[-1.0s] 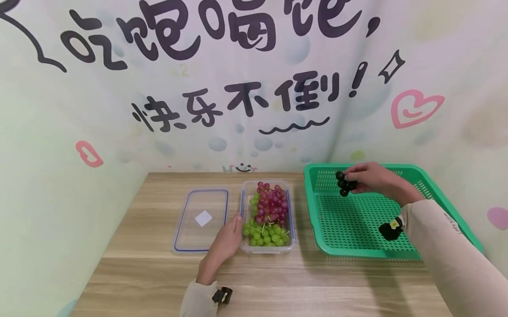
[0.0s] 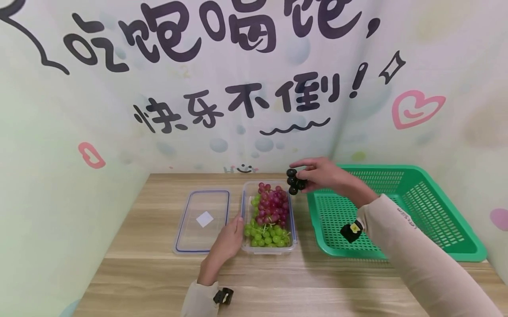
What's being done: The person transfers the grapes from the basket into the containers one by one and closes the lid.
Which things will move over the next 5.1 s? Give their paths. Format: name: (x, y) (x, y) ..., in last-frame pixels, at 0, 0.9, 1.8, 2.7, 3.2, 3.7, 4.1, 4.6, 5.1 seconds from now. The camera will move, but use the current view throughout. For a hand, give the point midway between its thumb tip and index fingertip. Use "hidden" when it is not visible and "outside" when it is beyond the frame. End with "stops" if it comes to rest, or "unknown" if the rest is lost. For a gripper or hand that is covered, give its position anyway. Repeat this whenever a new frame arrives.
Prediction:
bunch of black grapes: (294, 181) (259, 191) (245, 206) (250, 212) (250, 212) (249, 211) (247, 212) (252, 210) (252, 210)
left hand: (241, 214) (241, 214) (244, 217) (241, 214) (242, 214) (241, 214) (222, 212) (178, 210) (177, 217)
right hand: (293, 171) (258, 187) (244, 205) (253, 211) (255, 210) (253, 206) (248, 205) (216, 212) (216, 217)

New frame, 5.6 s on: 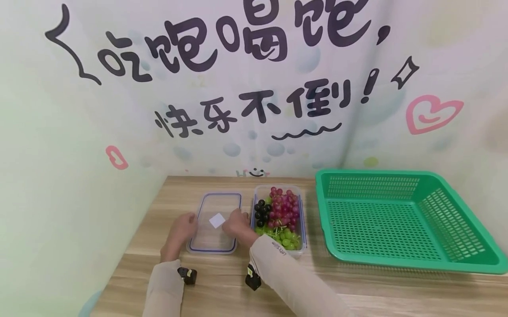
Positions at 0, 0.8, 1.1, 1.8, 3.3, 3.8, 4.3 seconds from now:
clear lid with blue rim: (216, 222) (210, 220) (212, 213) (229, 189) (258, 163) (264, 162) (272, 171)
left hand: (194, 218) (186, 218) (188, 210) (202, 185) (230, 169) (237, 169) (246, 176)
right hand: (232, 221) (233, 219) (237, 213) (255, 180) (285, 161) (291, 162) (298, 173)

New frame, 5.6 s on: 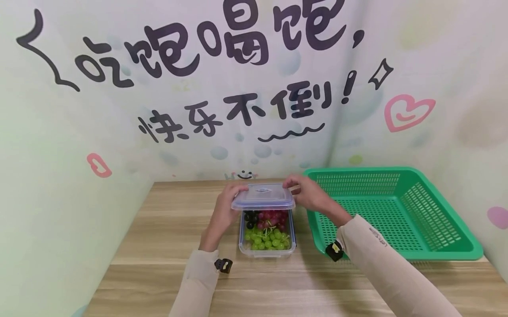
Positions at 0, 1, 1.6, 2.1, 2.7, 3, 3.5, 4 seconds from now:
clear lid with blue rim: (264, 195) (265, 209) (265, 213) (265, 215) stops
right hand: (287, 194) (282, 199) (282, 200) (283, 201) (284, 203) (285, 203) (292, 206) (292, 206)

